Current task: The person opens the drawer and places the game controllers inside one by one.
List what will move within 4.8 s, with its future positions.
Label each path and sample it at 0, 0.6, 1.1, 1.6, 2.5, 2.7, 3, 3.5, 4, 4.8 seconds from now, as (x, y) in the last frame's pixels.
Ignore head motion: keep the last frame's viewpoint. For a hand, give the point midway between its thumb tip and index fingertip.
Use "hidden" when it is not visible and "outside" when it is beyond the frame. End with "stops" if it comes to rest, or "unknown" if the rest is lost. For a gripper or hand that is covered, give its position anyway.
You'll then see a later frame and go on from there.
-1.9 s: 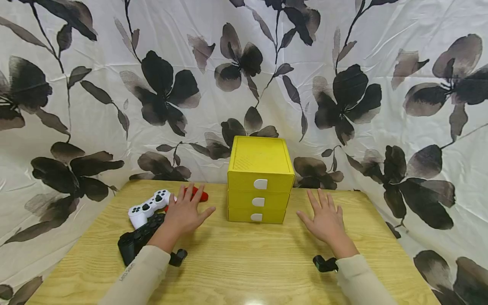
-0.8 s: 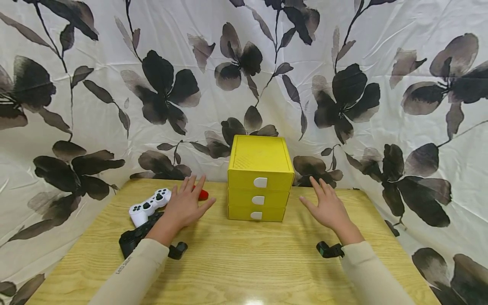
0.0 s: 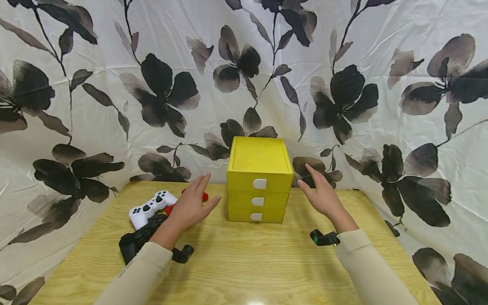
left hand: (209, 184) (213, 183) (219, 184) (224, 186) (237, 186) (240, 185) (243, 185) (245, 183) (248, 183) (250, 180)
right hand: (294, 171) (290, 166) (285, 161) (280, 160) stops

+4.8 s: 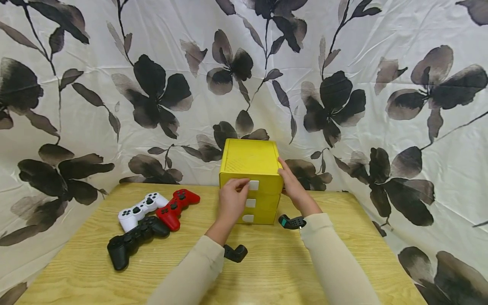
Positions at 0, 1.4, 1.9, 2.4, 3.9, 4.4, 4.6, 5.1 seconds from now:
yellow drawer with white pull tab: (253, 183) (252, 184) (252, 188) (249, 190) (250, 196) stops
left hand: (243, 181) (243, 182) (242, 188) (240, 192) (240, 202) (228, 205) (221, 206) (199, 210)

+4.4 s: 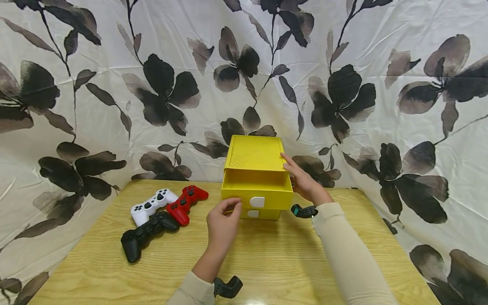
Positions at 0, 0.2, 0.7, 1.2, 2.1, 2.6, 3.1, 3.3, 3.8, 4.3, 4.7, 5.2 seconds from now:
black game controller: (148, 231) (148, 231) (148, 231) (148, 231) (148, 231) (148, 231) (155, 227) (156, 227) (155, 228) (155, 230) (154, 229) (157, 221)
left hand: (235, 201) (228, 202) (206, 206) (194, 209) (174, 212) (165, 216) (156, 221) (154, 222) (151, 225) (149, 229) (148, 229) (152, 220)

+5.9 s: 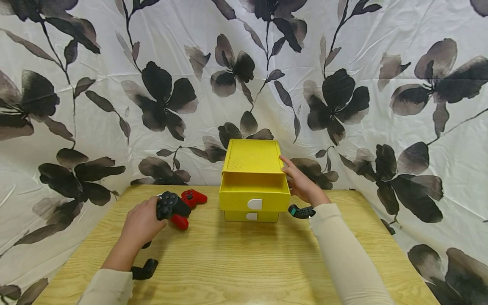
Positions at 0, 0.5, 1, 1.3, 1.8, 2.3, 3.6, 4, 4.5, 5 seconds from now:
black game controller: (162, 209) (166, 197) (172, 186) (177, 181) (184, 173) (194, 163) (228, 160) (236, 163) (245, 164) (254, 167)
left hand: (157, 209) (161, 196) (166, 185) (172, 180) (180, 172) (189, 163) (220, 160) (228, 161) (237, 162) (246, 165)

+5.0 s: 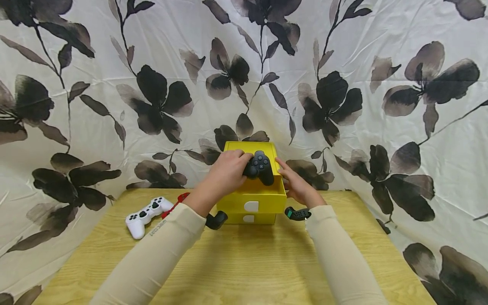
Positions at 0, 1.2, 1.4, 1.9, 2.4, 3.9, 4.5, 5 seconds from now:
black game controller: (249, 169) (259, 178) (260, 178) (262, 177) (261, 183) (258, 185) (258, 187) (249, 185)
left hand: (242, 167) (249, 181) (249, 181) (251, 181) (248, 185) (249, 189) stops

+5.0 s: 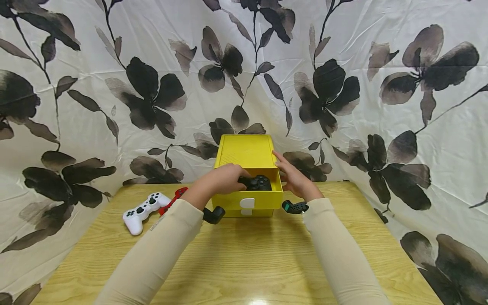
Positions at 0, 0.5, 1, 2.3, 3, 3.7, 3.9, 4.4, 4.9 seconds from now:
yellow drawer with white pull tab: (248, 194) (248, 194) (248, 194) (248, 194) (247, 192) (247, 187) (247, 186) (248, 182) (248, 178)
left hand: (242, 183) (238, 179) (231, 183) (239, 200) (240, 198) (240, 189) (240, 186) (241, 182) (240, 178)

